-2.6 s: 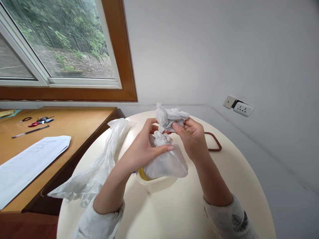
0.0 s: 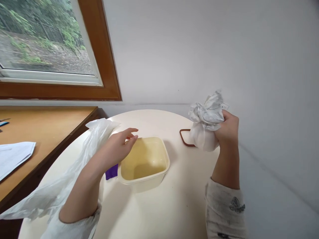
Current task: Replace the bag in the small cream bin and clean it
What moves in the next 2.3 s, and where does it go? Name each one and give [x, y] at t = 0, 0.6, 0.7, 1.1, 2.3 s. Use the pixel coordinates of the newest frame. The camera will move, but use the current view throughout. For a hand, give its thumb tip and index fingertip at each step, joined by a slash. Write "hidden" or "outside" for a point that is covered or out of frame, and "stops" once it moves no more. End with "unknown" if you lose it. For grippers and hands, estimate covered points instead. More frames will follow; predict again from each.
small knotted white trash bag: [205, 125] [205, 130] [205, 130] [202, 131] [176, 118]
left hand: [139, 135]/[139, 133] [138, 136]/[137, 135] [138, 136]/[136, 136] [138, 137]/[136, 137] [133, 137]/[133, 142]
right hand: [210, 118]/[208, 115] [213, 122]/[211, 118] [212, 123]/[210, 118] [210, 124]/[207, 122] [183, 116]/[180, 114]

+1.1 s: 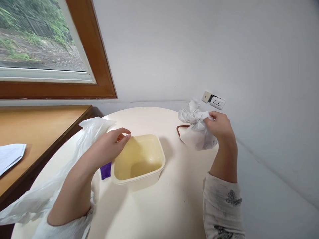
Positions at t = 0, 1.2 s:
small knotted white trash bag: [198, 127] [172, 114]
right hand: [206, 120]/[203, 118] [178, 112]/[176, 110]

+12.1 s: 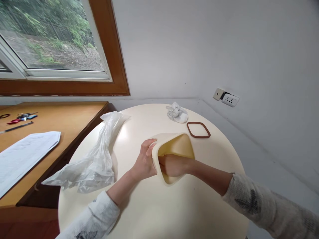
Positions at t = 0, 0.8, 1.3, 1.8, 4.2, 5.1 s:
small cream bin: [172, 154] [169, 154] [169, 146] [169, 141] [165, 145] [164, 136]
purple cleaning cloth: hidden hidden [168, 164] [159, 152] hidden [160, 153]
left hand: [167, 169]/[157, 144] [167, 168]/[163, 146] [160, 165]/[159, 131] [162, 156]/[149, 137] [165, 162]/[155, 140] [160, 153]/[147, 133]

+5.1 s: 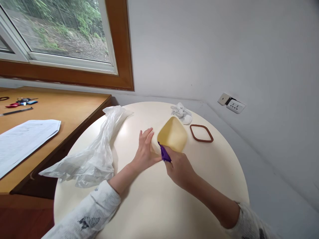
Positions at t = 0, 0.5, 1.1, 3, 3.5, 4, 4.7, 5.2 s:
small cream bin: [170, 136] [166, 140] [166, 141] [164, 136] [165, 138] [167, 140] [165, 140] [165, 139]
purple cleaning cloth: [165, 153] [164, 161] hidden [162, 154] [163, 151] [165, 149] [164, 157] [168, 153]
left hand: [165, 154]/[154, 132] [163, 154]/[151, 130] [163, 154]/[156, 135] [162, 153]/[148, 128] [163, 156]/[152, 130] [164, 157]/[154, 132] [161, 154]/[156, 134] [159, 152]/[153, 130]
right hand: [167, 157]/[159, 147] [168, 164]/[170, 172] [155, 148]/[154, 148] [164, 160]/[162, 165] [153, 152]/[152, 152] [167, 153]/[165, 154] [165, 160]/[166, 165] [157, 149]/[157, 148]

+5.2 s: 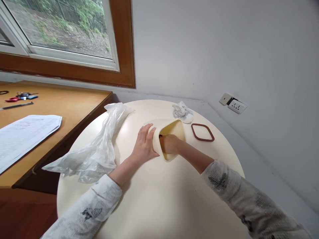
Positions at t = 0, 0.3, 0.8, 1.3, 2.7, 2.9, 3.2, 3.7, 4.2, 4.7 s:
small cream bin: [168, 137] [168, 136] [163, 130] [159, 128] hidden [159, 125] [155, 129] [156, 130] [156, 130] [156, 127]
purple cleaning cloth: [170, 151] [172, 148] [204, 133] [169, 113] [149, 145] [160, 144] [175, 134] [171, 120] [175, 123] [205, 137]
left hand: [162, 149]/[156, 128] [161, 149]/[153, 125] [162, 147]/[147, 120] [160, 146]/[146, 119] unknown
right hand: [160, 147]/[159, 146] [177, 151]/[170, 152] [210, 127]/[202, 123] [171, 116]/[169, 113] [159, 150]/[144, 139] [170, 150]/[155, 138] [182, 143]/[171, 130] [176, 124]/[168, 114] [178, 125]/[171, 117] [214, 131]/[205, 130]

